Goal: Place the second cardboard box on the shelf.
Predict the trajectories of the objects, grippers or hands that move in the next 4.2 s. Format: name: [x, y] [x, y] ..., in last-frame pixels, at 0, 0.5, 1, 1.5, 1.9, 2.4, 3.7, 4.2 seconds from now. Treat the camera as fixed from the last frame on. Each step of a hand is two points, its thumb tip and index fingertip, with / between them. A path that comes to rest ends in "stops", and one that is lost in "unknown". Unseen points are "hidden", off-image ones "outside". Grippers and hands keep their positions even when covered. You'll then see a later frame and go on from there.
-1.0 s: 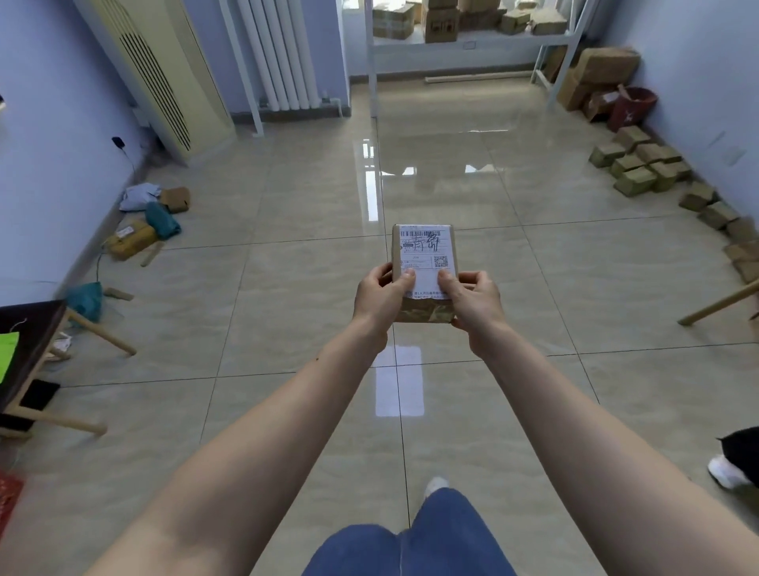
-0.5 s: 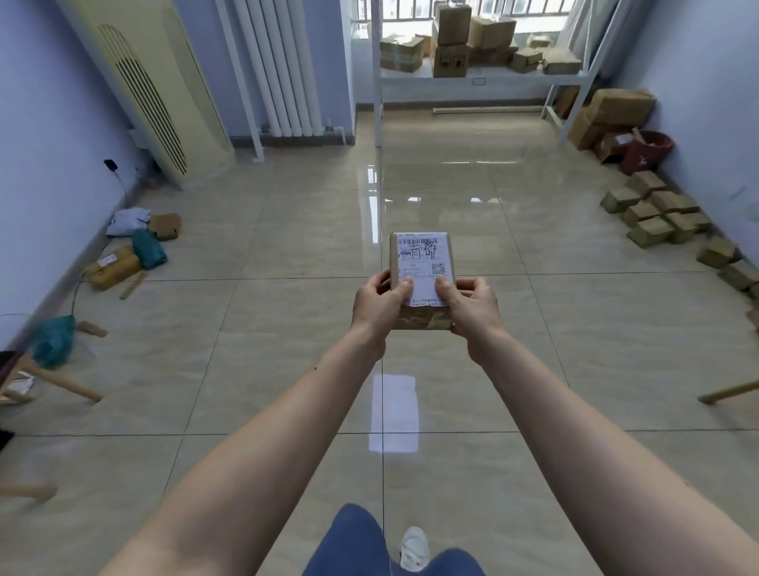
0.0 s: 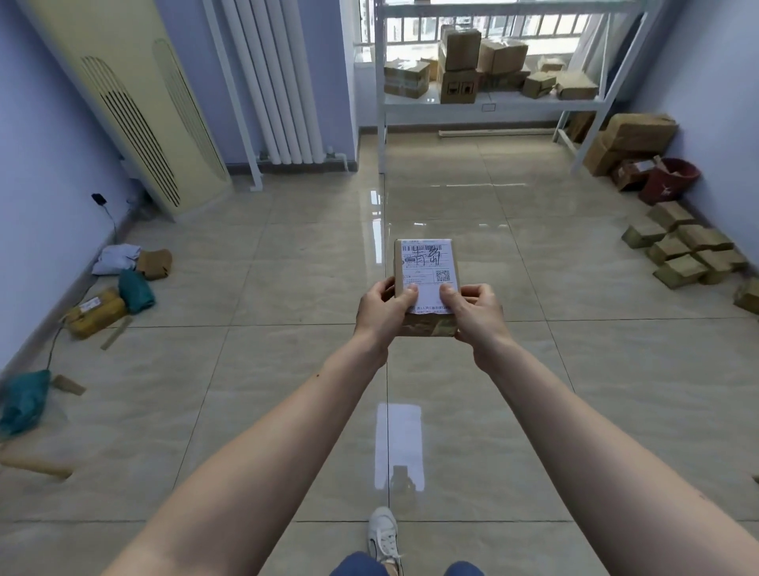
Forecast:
small cardboard box with white shipping label: [426, 286] [425, 194] [433, 131] [422, 78] [425, 53] [428, 27] outside outside
left hand: [414, 287]/[406, 278] [416, 190]/[410, 188] [426, 128]/[423, 130] [417, 75]/[414, 74] [420, 50]/[418, 53] [424, 25]/[422, 27] outside outside
right hand: [442, 282]/[454, 289] [437, 191]/[446, 200] [443, 126]/[451, 135] [431, 75]/[438, 83] [432, 49]/[439, 57] [434, 23]/[439, 30] outside outside

